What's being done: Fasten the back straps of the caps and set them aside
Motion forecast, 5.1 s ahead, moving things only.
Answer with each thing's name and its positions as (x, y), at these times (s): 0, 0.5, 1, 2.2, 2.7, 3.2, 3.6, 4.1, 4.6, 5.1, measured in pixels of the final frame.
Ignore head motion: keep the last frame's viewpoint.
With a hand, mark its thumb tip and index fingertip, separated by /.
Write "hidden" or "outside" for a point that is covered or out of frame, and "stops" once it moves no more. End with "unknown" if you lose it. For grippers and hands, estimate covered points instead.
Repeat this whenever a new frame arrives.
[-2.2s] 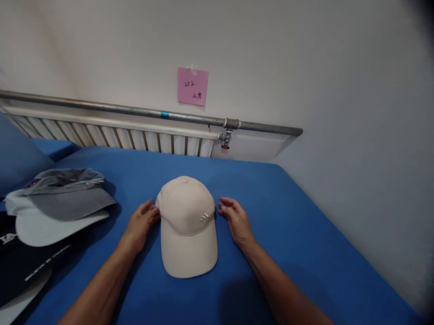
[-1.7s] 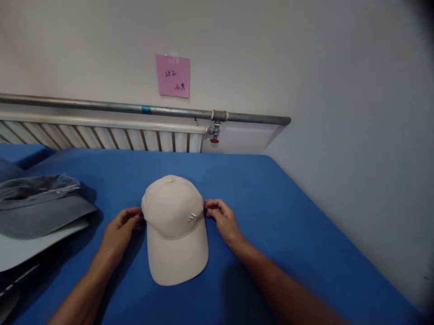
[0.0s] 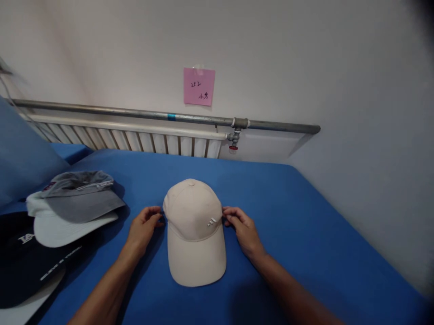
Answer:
left hand: (164, 212)/(161, 209) (164, 213)/(164, 211) (164, 214)/(164, 212) (163, 218)/(163, 215) (158, 230)/(159, 225) (155, 238)/(157, 233) (154, 243)/(155, 239) (157, 208)/(160, 208) (160, 204)/(166, 201) (149, 204)/(149, 197)
right hand: (226, 215)/(225, 215) (229, 215)/(225, 215) (228, 216)/(225, 216) (230, 217)/(226, 217) (231, 223)/(226, 221) (236, 232)/(230, 229) (239, 245)/(236, 242) (230, 255)/(228, 254) (216, 287)/(206, 275) (217, 283)/(204, 270)

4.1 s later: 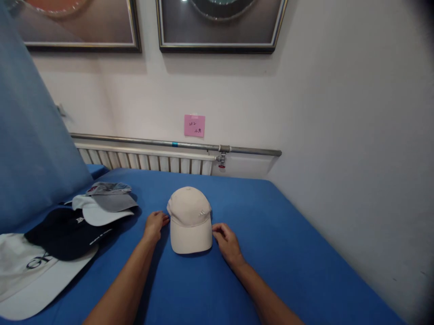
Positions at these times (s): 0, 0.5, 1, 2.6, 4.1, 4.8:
beige baseball cap: (190, 219) (187, 221) (185, 219) (190, 210) (209, 210) (199, 217)
left hand: (164, 206)/(165, 207) (165, 203)/(170, 200) (158, 202)/(159, 196) (172, 206)/(175, 199) (186, 216)/(187, 206) (196, 223)/(199, 217)
right hand: (213, 231)/(212, 231) (203, 252)/(196, 241) (204, 251)/(196, 240) (213, 224)/(210, 224) (226, 214)/(223, 210) (213, 230)/(211, 218)

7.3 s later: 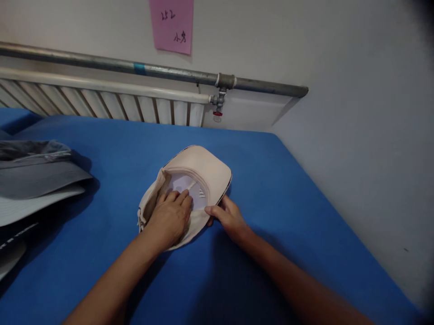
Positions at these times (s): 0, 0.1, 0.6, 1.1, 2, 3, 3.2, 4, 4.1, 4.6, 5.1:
left hand: (187, 207)/(191, 200) (188, 207)/(191, 200) (183, 198)/(176, 189) (182, 200)/(174, 194) (182, 227)/(192, 217) (185, 226)/(192, 220) (181, 219)/(186, 216) (180, 218)/(187, 202) (181, 215)/(188, 203) (184, 215)/(198, 193) (185, 212)/(195, 196)

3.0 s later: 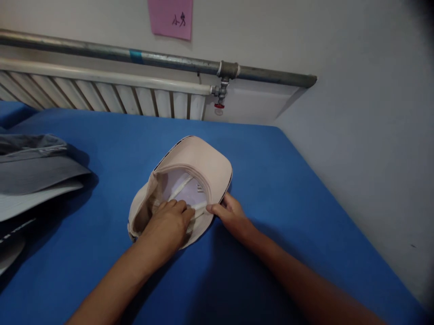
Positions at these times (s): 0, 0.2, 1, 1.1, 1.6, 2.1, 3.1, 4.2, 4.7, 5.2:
left hand: (185, 222)/(192, 216) (181, 215)/(186, 212) (180, 213)/(187, 198) (181, 211)/(188, 199) (184, 211)/(198, 188) (185, 207)/(196, 192) (187, 200)/(185, 183) (180, 207)/(174, 200) (179, 206)/(175, 199) (179, 209)/(180, 201)

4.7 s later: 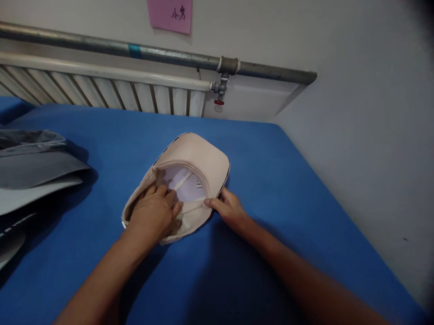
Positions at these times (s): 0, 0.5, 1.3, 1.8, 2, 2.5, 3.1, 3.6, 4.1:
beige baseball cap: (180, 185) (180, 185) (181, 185) (180, 186) (180, 186) (180, 185) (179, 196) (197, 237) (172, 146)
left hand: (179, 201)/(174, 194) (178, 204)/(179, 196) (179, 208)/(185, 196) (182, 204)/(186, 192) (182, 208)/(188, 196) (182, 208)/(186, 199) (128, 168)/(133, 157) (163, 192)/(168, 189) (161, 186)/(159, 180)
right hand: (205, 200)/(204, 192) (205, 200)/(205, 193) (204, 200)/(203, 192) (204, 199)/(203, 192) (204, 200)/(204, 193) (204, 199)/(205, 194) (211, 191)/(206, 188) (218, 182)/(210, 189) (218, 180)/(206, 180)

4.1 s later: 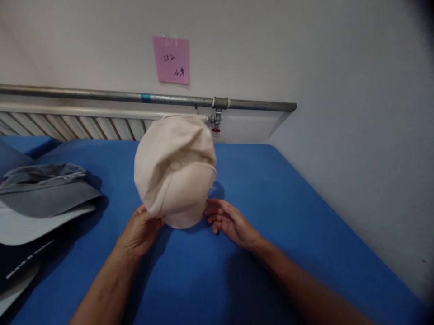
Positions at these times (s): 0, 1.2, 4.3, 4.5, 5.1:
beige baseball cap: (176, 173) (169, 209) (210, 170) (249, 153) (277, 153)
left hand: (167, 210)/(165, 204) (157, 222)/(162, 208) (185, 219)/(186, 222) unknown
right hand: (218, 203)/(207, 203) (213, 215)/(212, 220) (250, 193)/(252, 193) (272, 178)/(277, 180) (297, 163)/(292, 164)

